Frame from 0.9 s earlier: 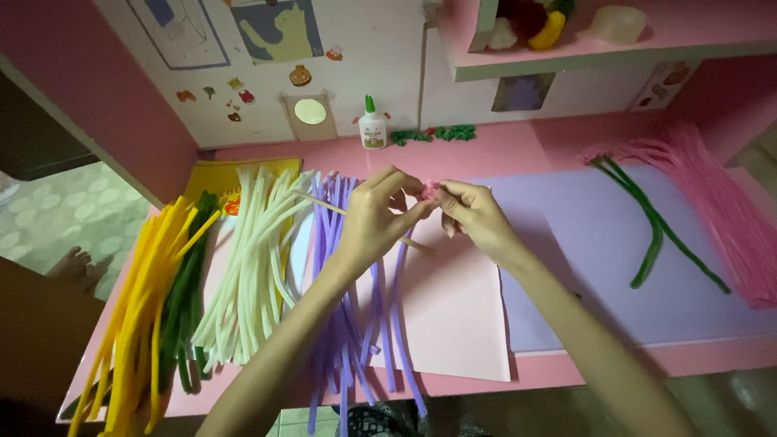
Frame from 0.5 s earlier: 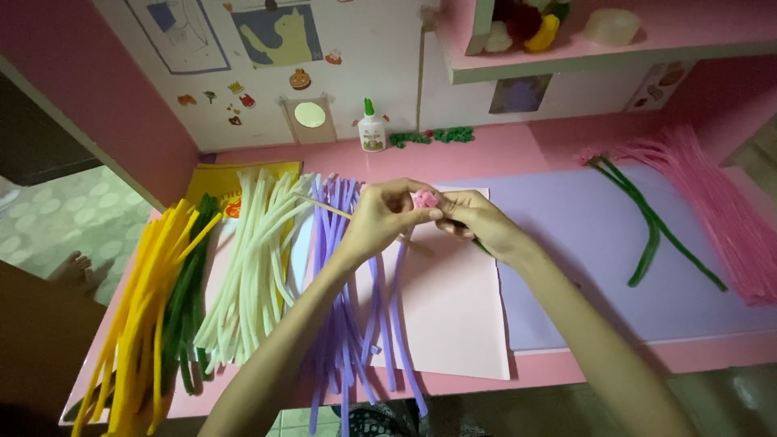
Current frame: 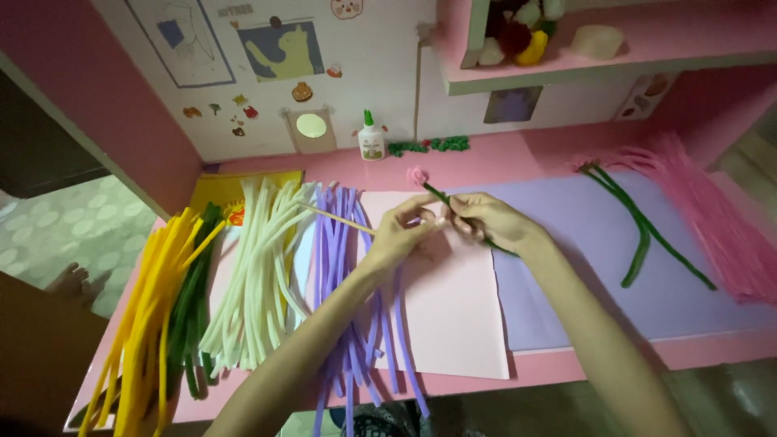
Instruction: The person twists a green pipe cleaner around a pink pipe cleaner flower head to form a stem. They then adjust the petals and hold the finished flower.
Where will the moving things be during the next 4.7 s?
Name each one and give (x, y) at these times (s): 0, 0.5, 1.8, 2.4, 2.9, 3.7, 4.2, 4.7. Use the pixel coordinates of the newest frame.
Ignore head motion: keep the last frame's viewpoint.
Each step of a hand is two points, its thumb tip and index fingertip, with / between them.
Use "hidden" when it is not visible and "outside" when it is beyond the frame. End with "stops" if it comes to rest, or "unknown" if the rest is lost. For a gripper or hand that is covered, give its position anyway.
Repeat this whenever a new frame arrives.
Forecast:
pink pipe cleaner flower with green stem: (459, 211) (446, 225) (555, 194) (598, 208) hidden hidden hidden hidden
bunch of pink pipe cleaner flowers with green stems: (635, 212) (635, 212) (635, 212) (635, 212) (663, 197) (651, 206) (760, 235) outside
left hand: (446, 228)/(440, 196) (440, 220)/(441, 228) (553, 180)/(554, 173) (586, 190)/(580, 195) (596, 188)/(595, 196) (600, 140)/(619, 152) (754, 193)/(716, 192) (680, 210)/(654, 227)
right hand: (448, 200)/(439, 214) (444, 226)/(439, 235) (578, 245)/(570, 243) (615, 233)/(613, 230) (633, 223)/(660, 213) (642, 273)/(627, 292) (645, 275)/(662, 249) (667, 254)/(653, 260)

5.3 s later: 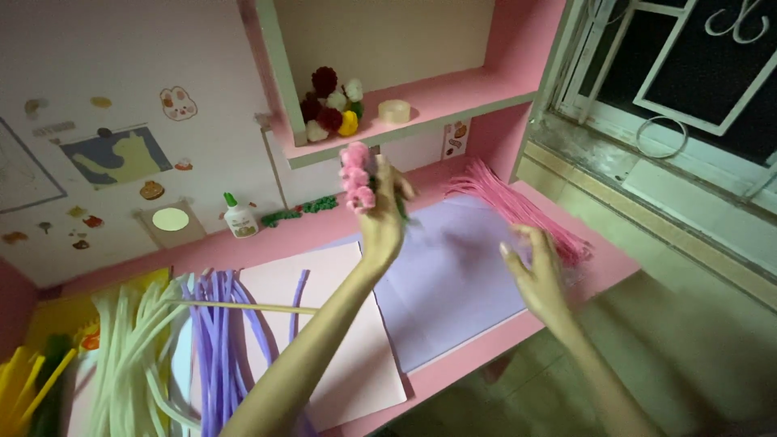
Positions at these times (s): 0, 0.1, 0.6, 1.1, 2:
bunch of pink pipe cleaner flowers with green stems: (379, 197) (430, 220) (442, 218) (471, 218) (472, 200)
left hand: (386, 158)/(416, 194) (407, 159)/(437, 199) (426, 154)/(422, 190) (476, 219)/(469, 228) (462, 207)/(456, 225)
right hand: (502, 250)/(509, 232) (487, 243)/(499, 212) (472, 265)/(466, 294) (501, 258)/(495, 269) (499, 250)/(482, 245)

